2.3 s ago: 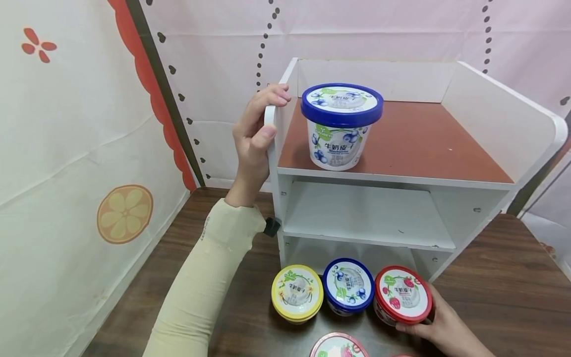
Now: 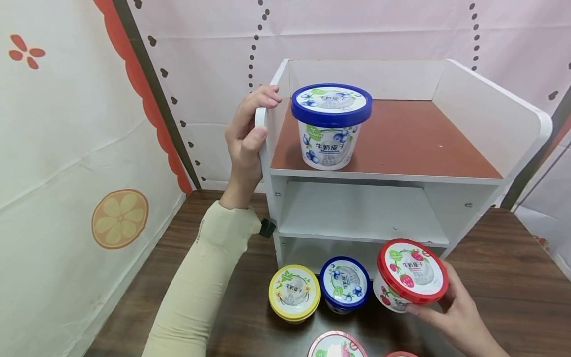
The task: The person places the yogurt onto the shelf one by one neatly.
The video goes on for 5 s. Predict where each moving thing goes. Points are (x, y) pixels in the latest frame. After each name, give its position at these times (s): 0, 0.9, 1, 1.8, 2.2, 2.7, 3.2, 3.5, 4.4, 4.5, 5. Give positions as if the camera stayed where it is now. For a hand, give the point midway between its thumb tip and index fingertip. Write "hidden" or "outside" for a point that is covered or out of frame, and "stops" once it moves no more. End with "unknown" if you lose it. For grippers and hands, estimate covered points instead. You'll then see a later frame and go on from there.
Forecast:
red-lidded strawberry yogurt cup: (410, 277) (414, 267) (414, 267) (419, 250) (423, 244) (426, 239) (430, 235) (429, 233) (439, 226) stops
right hand: (401, 276) (406, 270) (407, 269) (411, 255) (414, 249) (417, 244) (420, 240) (420, 238) (427, 232) stops

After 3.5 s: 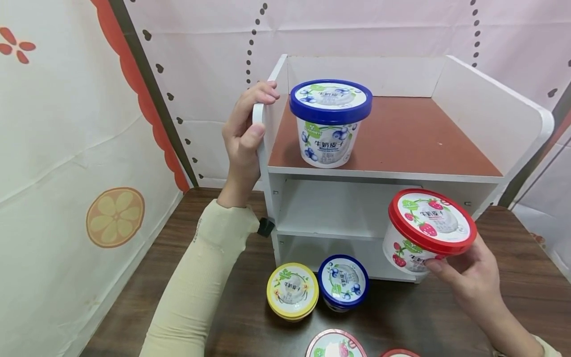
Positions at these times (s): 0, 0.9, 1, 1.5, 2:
red-lidded strawberry yogurt cup: (428, 231) (439, 224) (439, 224) (442, 225) (446, 227)
right hand: (419, 236) (426, 230) (426, 229) (429, 229) (435, 232)

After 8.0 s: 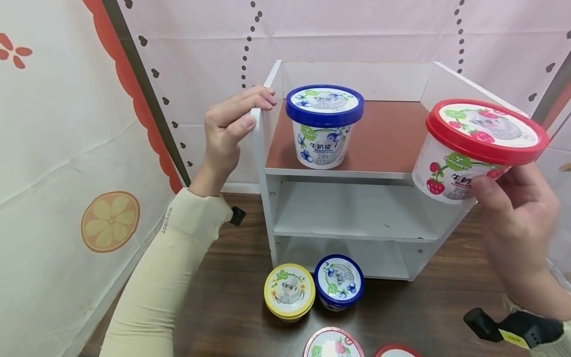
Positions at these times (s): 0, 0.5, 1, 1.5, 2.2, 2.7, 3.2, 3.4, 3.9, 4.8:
red-lidded strawberry yogurt cup: (477, 150) (465, 147) (457, 142) (456, 140) (450, 131) stops
right hand: (461, 161) (451, 155) (449, 152) (450, 146) (444, 146) (445, 149) (457, 167) (458, 179) (438, 210) (391, 257)

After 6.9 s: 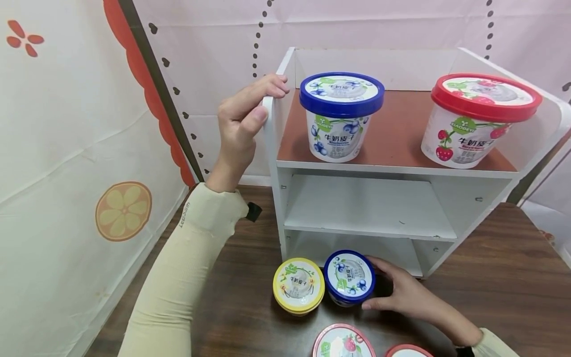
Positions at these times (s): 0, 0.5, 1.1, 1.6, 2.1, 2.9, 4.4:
blue-lidded blueberry yogurt cup: (349, 279) (349, 278) (351, 278) (357, 274) (359, 271) (368, 265) (385, 228)
right hand: (350, 278) (345, 278) (346, 277) (351, 273) (354, 271) (365, 265) (380, 233)

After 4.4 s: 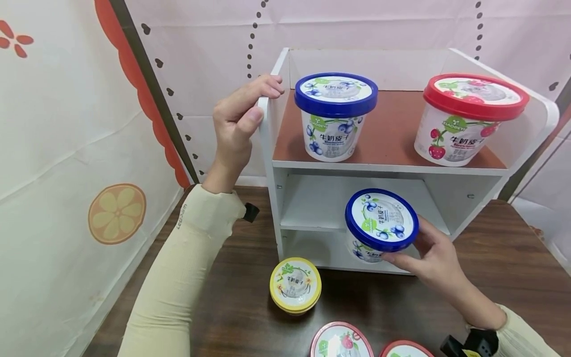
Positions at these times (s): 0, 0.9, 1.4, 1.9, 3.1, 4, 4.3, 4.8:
blue-lidded blueberry yogurt cup: (380, 226) (363, 212) (353, 212) (347, 209) (337, 205) (330, 202) (327, 199) (325, 197)
right hand: (375, 232) (359, 218) (351, 217) (345, 216) (336, 211) (327, 209) (324, 208) (323, 205)

